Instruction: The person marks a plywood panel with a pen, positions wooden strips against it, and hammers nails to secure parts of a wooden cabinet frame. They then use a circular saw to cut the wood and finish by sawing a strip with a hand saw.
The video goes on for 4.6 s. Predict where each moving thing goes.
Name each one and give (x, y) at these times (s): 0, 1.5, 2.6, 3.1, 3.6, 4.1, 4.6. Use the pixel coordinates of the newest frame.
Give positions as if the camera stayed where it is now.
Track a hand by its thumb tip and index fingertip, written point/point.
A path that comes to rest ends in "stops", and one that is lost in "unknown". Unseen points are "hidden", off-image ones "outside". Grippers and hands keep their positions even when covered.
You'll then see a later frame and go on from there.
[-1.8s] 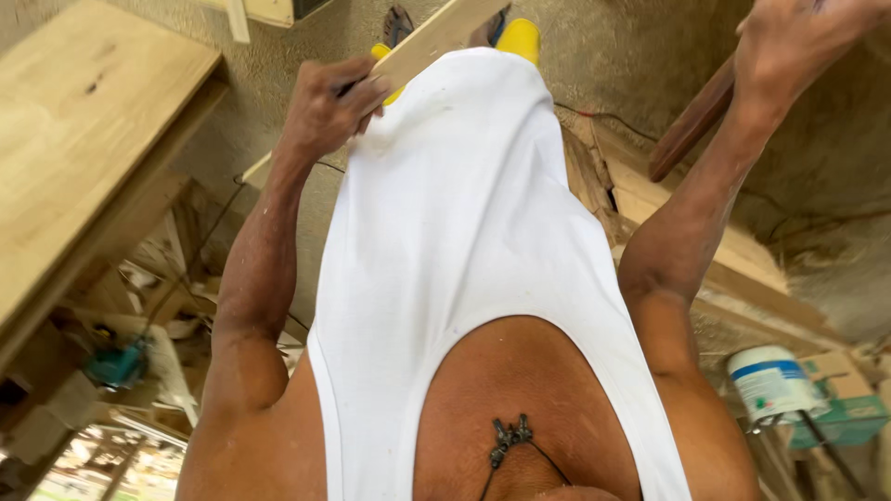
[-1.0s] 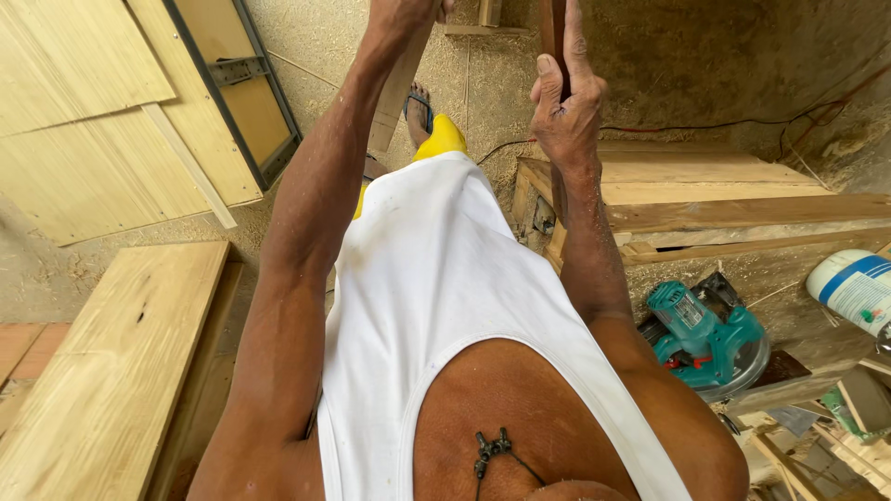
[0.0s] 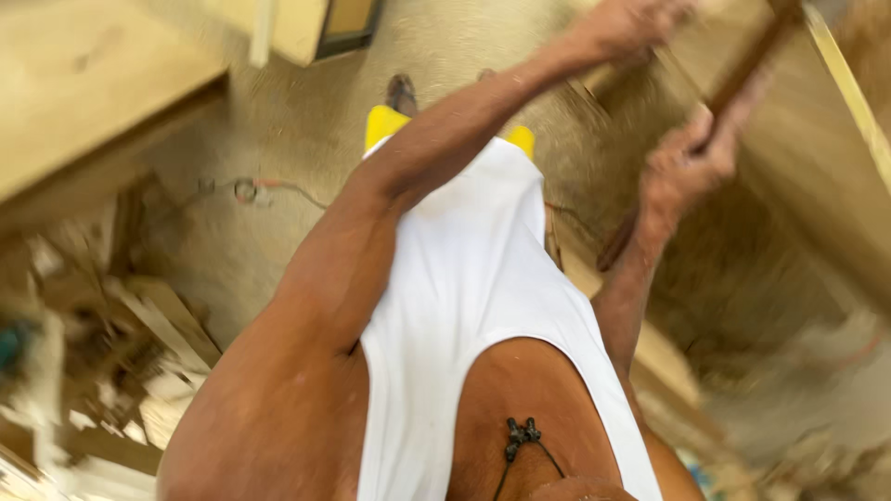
long pale wooden strip: (678, 72) outside (201, 26) (199, 22) outside outside outside
claw hammer with wooden handle: (727, 95) (378, 68) hidden hidden outside outside outside
left hand: (700, 8)/(691, 12) (238, 15)/outside outside outside outside outside outside
right hand: (691, 118)/(736, 90) (359, 72)/(366, 77) unknown

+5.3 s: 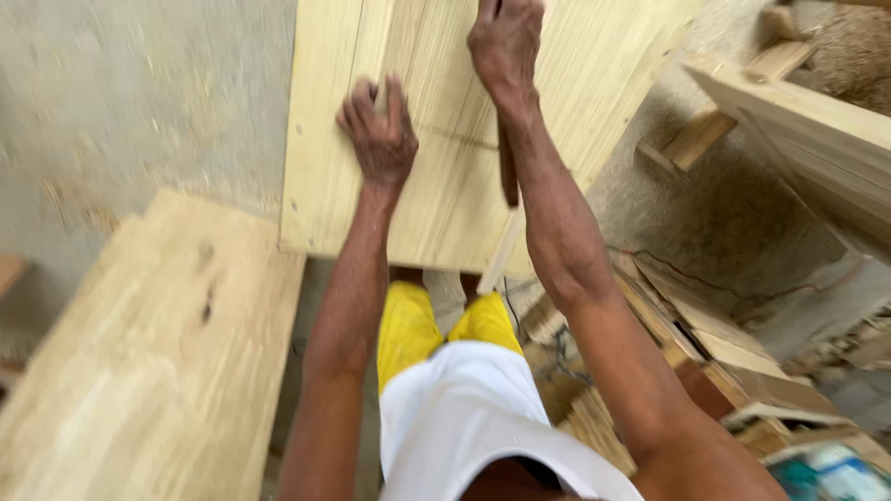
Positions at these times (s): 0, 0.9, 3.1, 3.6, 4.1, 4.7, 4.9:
long pale wooden strip: (400, 49) hidden (346, 300) (343, 301) (342, 296) (378, 174) (378, 174)
claw hammer with wooden handle: hidden (507, 221) (444, 246) (446, 241) (412, 238) (460, 249) (518, 251)
dark pen: hidden hidden hidden (350, 221) (343, 217) (326, 210) (320, 208)

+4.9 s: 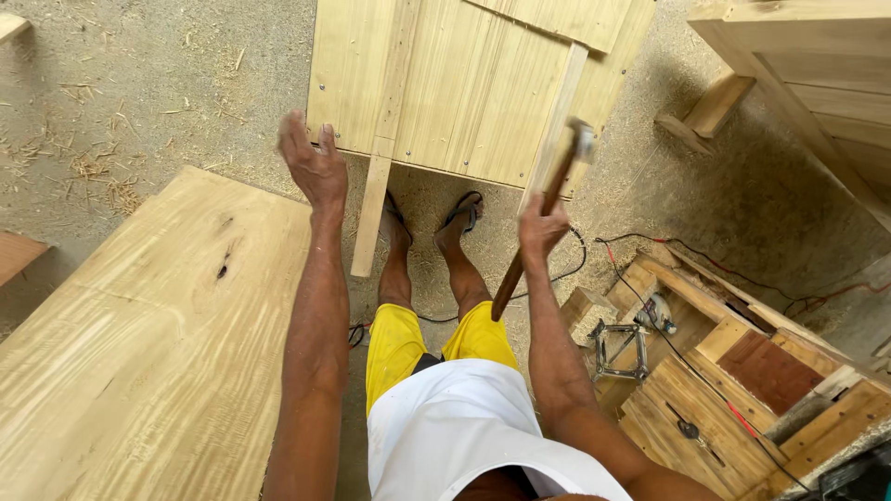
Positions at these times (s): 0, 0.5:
claw hammer with wooden handle: (547, 206) (606, 195)
plywood cabinet frame: (466, 77) (488, 94)
left hand: (330, 114)/(302, 102) (345, 138)/(338, 136)
right hand: (540, 187)/(539, 194) (608, 167)/(599, 181)

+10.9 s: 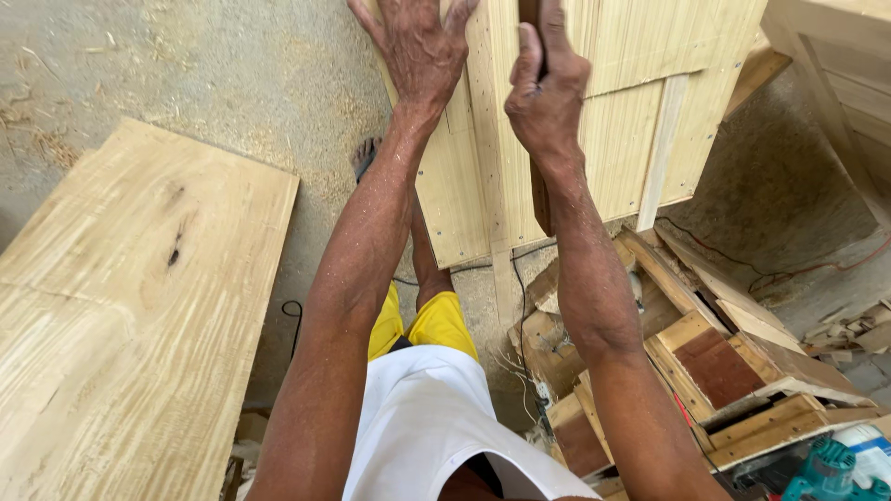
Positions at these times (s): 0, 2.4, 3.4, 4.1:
teal circular saw: (824, 473) (796, 484) outside (528, 342)
plywood cabinet frame: (585, 97) (443, 215) stops
dark pen: hidden hidden (507, 332) (261, 207)
left hand: (469, 0)/outside (418, 279)/(406, 253) (541, 338)/(531, 313) (305, 177)/(271, 225)
right hand: (528, 31)/outside (768, 407)/(771, 410) (574, 429)/(581, 406) (323, 359)/(345, 320)

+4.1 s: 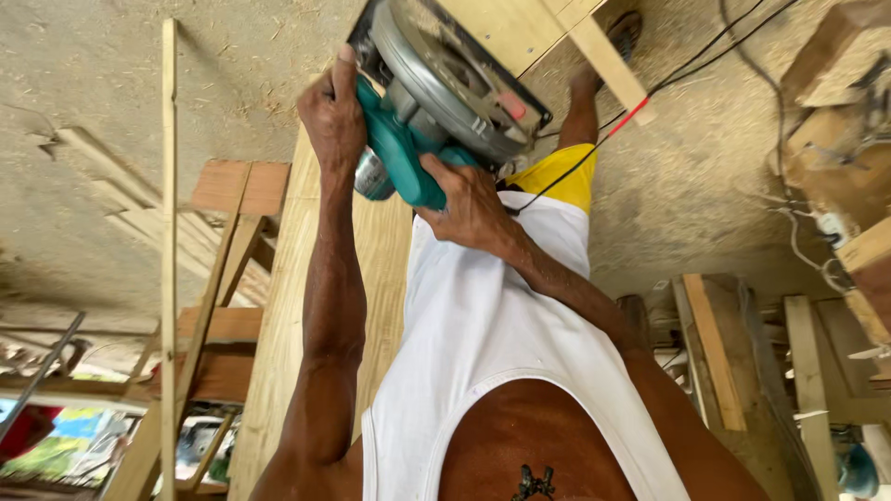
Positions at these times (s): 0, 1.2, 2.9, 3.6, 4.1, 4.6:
teal circular saw: (432, 104) (394, 6) (623, 31) outside (470, 25) (402, 4)
plywood cabinet frame: (522, 25) (522, 25) outside outside outside outside
left hand: (342, 51)/(351, 105) outside (488, 5)/outside outside (267, 6)/outside outside
right hand: (414, 200)/(418, 164) (292, 91)/(297, 49) (560, 118)/(598, 114) outside (469, 123)/(492, 86) (327, 120)/(342, 70)

